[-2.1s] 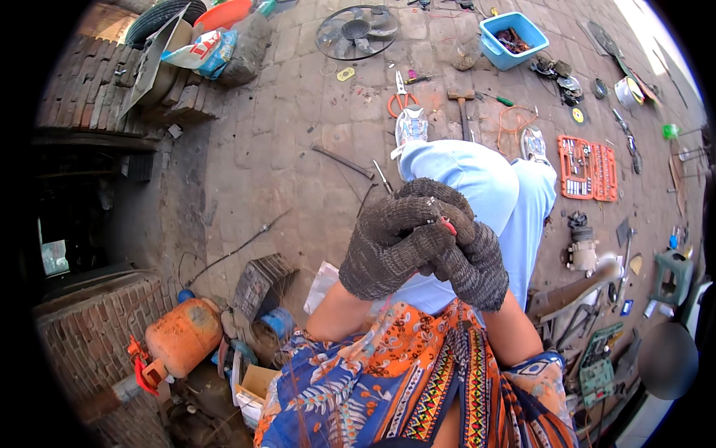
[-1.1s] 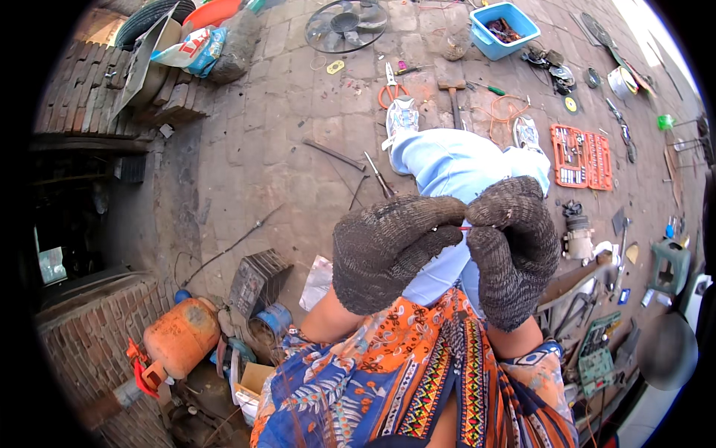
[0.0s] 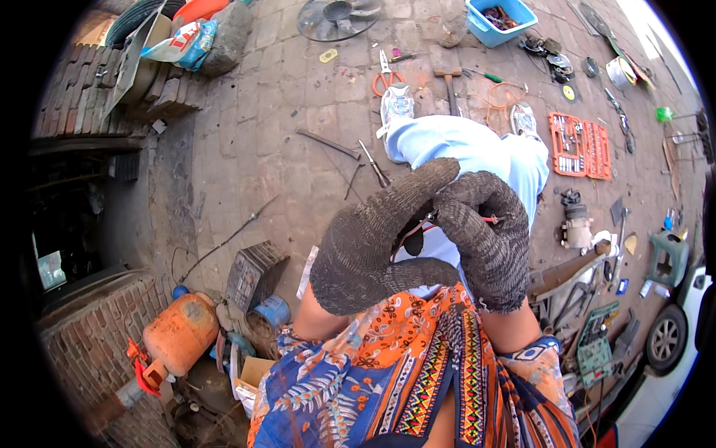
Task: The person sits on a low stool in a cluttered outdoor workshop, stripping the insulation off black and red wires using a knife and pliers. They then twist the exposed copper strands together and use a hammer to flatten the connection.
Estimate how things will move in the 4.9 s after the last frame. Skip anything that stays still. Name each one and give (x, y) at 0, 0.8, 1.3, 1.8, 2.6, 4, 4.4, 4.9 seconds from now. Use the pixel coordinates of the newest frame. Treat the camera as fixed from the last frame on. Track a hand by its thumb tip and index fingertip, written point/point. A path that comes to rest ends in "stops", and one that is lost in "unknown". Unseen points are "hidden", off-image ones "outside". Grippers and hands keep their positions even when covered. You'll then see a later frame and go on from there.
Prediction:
red wire: (489, 220) (476, 220) (501, 144) (534, 166) (519, 181) hidden (483, 246) (471, 261)
brownish-pink wire: (405, 235) (425, 213) (517, 216) (525, 211) (523, 223) hidden hidden hidden
dark sandpaper sheet: hidden hidden (470, 191) (418, 215) (435, 219) (478, 147) (476, 154) (474, 154)
left hand: (451, 260)/(443, 171) (415, 232)/(406, 166) (390, 208)/(367, 142) (410, 193)/(382, 191) (431, 212)/(416, 200) (442, 173)/(442, 157) stops
right hand: (444, 218)/(446, 199) (433, 221)/(426, 199) (605, 187)/(590, 157) (578, 160)/(574, 153) (554, 186)/(548, 182) (494, 198)/(486, 201) (516, 187)/(507, 191) (495, 197)/(488, 201)

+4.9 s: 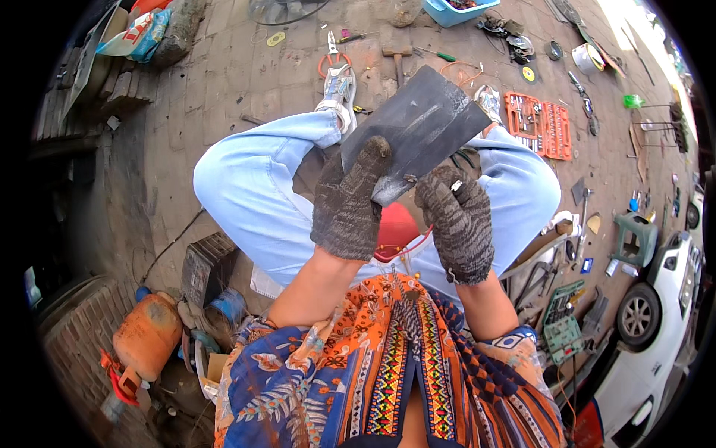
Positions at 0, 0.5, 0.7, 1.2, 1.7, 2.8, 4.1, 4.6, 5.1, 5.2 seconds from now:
red wire: (416, 244) (417, 234) (425, 211) (483, 135) (466, 177) (487, 139) (488, 125) (462, 255) (484, 246) (474, 237)
brownish-pink wire: hidden hidden hidden (531, 182) (530, 180) (542, 155) hidden hidden (452, 231) (456, 219)
dark sandpaper sheet: (416, 130) (409, 128) (406, 129) (410, 127) (409, 125) (402, 129) (400, 124) (384, 115) (406, 119) (380, 106)
left hand: (375, 145)/(380, 136) (371, 141)/(379, 134) (369, 141)/(373, 134) (363, 147)/(364, 124) (351, 154)/(366, 133) (377, 144)/(376, 131) (381, 141)/(384, 126) (352, 135)/(358, 125) (368, 139)/(373, 124) (365, 130)/(359, 117)
right hand: (439, 175)/(432, 179) (430, 178)/(422, 175) (446, 161)/(434, 168) (431, 201)/(436, 189) (430, 210)/(434, 192) (466, 188)/(439, 171) (468, 179)/(446, 161) (460, 157)/(450, 162) (471, 163)/(442, 169) (472, 158)/(446, 162)

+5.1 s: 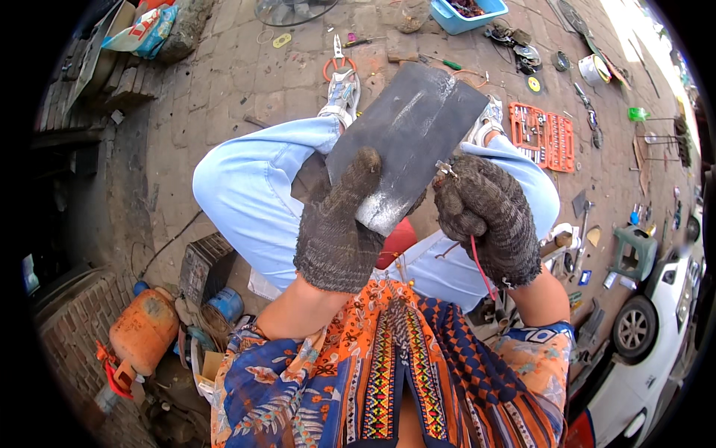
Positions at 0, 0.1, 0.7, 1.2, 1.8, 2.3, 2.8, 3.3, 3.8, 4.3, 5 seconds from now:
red wire: (479, 267) (470, 257) (448, 184) (437, 164) (421, 239) (431, 254) (424, 259) (429, 237) (411, 150) (379, 98) (379, 98)
brownish-pink wire: (447, 250) (452, 238) (452, 208) (451, 188) (408, 208) (445, 252) (419, 188) (422, 168) (396, 122) (386, 120) (392, 94)
dark sandpaper sheet: (407, 137) (381, 120) (370, 171) (366, 192) stops
left hand: (368, 155)/(373, 137) (365, 142)/(359, 127) (417, 185)/(421, 160) (416, 207)/(433, 202) (417, 181)/(426, 154) (417, 163)/(423, 146) (409, 152)/(418, 144) (414, 167)/(420, 147) (367, 96)/(375, 88) (369, 89)/(373, 87) (390, 80)/(392, 80)
right hand: (470, 182)/(441, 186) (472, 177)/(446, 179) (511, 146)/(493, 136) (476, 164)/(466, 130) (426, 190)/(421, 170) (426, 190)/(418, 182) (415, 211)/(406, 202) (415, 193)/(412, 178) (449, 137)/(440, 133) (395, 94)/(402, 92) (397, 109)/(389, 110)

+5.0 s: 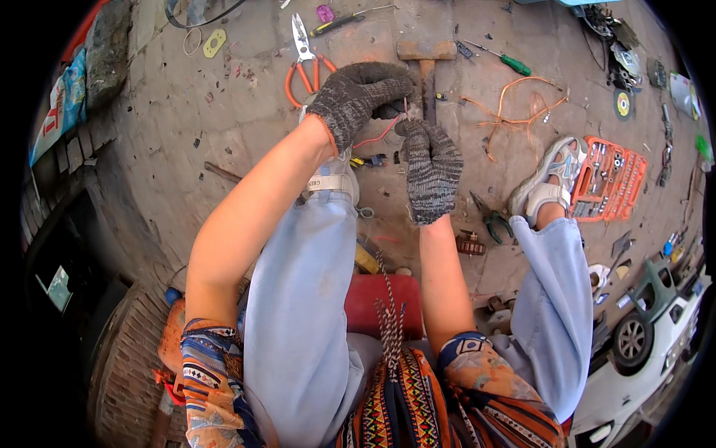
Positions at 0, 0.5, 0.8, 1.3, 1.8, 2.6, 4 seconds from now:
brownish-pink wire: (405, 108) (409, 208) (413, 187) (419, 149) (425, 107) (421, 116) hidden
slim silver utility knife: hidden hidden hidden hidden hidden (438, 132) (421, 65)
right hand: (413, 133)/(401, 128) (445, 131)/(434, 128) (442, 121)/(428, 120) (441, 119)/(425, 119) (433, 129)/(424, 124) (440, 143)/(450, 139) (418, 75)/(432, 73)

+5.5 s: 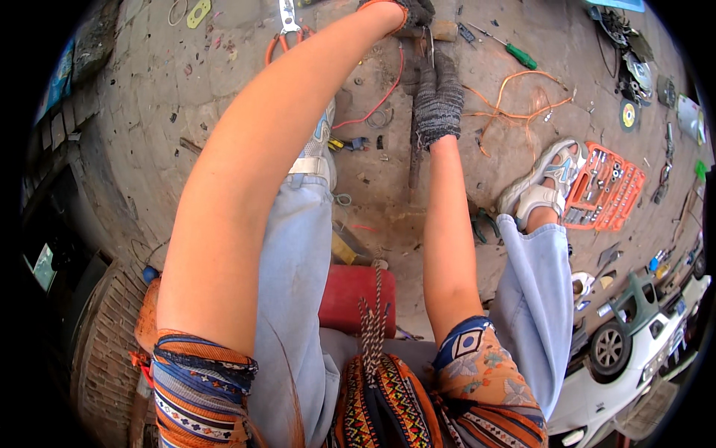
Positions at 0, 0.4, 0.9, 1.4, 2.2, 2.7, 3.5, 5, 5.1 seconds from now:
left hand: (427, 19)/(426, 13) (428, 18)/(427, 13) (430, 18)/(430, 14) (429, 19)/(429, 14) (425, 15)/(420, 12) (415, 19)/(409, 11) (421, 3)/(415, 3) stops

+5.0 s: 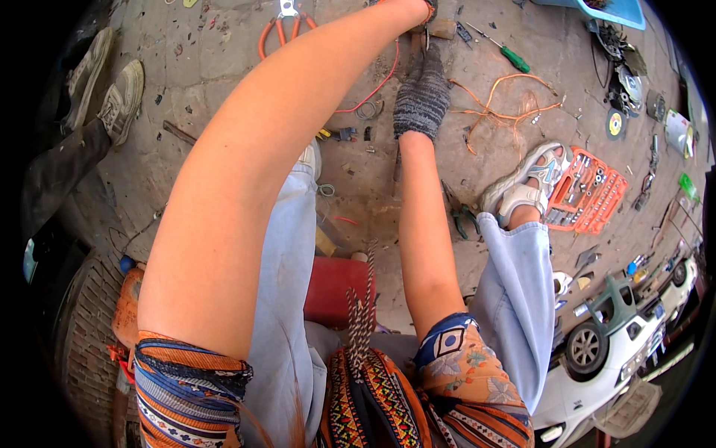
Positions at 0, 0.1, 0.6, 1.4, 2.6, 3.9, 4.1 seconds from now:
left hand: outside outside outside outside (419, 19)/(424, 13) (414, 7)/(411, 3) (414, 6)/(411, 2)
right hand: (420, 64)/(429, 51) (419, 64)/(428, 52) (419, 67)/(426, 55) (414, 80)/(431, 53) (426, 66)/(432, 58) (411, 71)/(425, 58) (412, 71)/(425, 58)

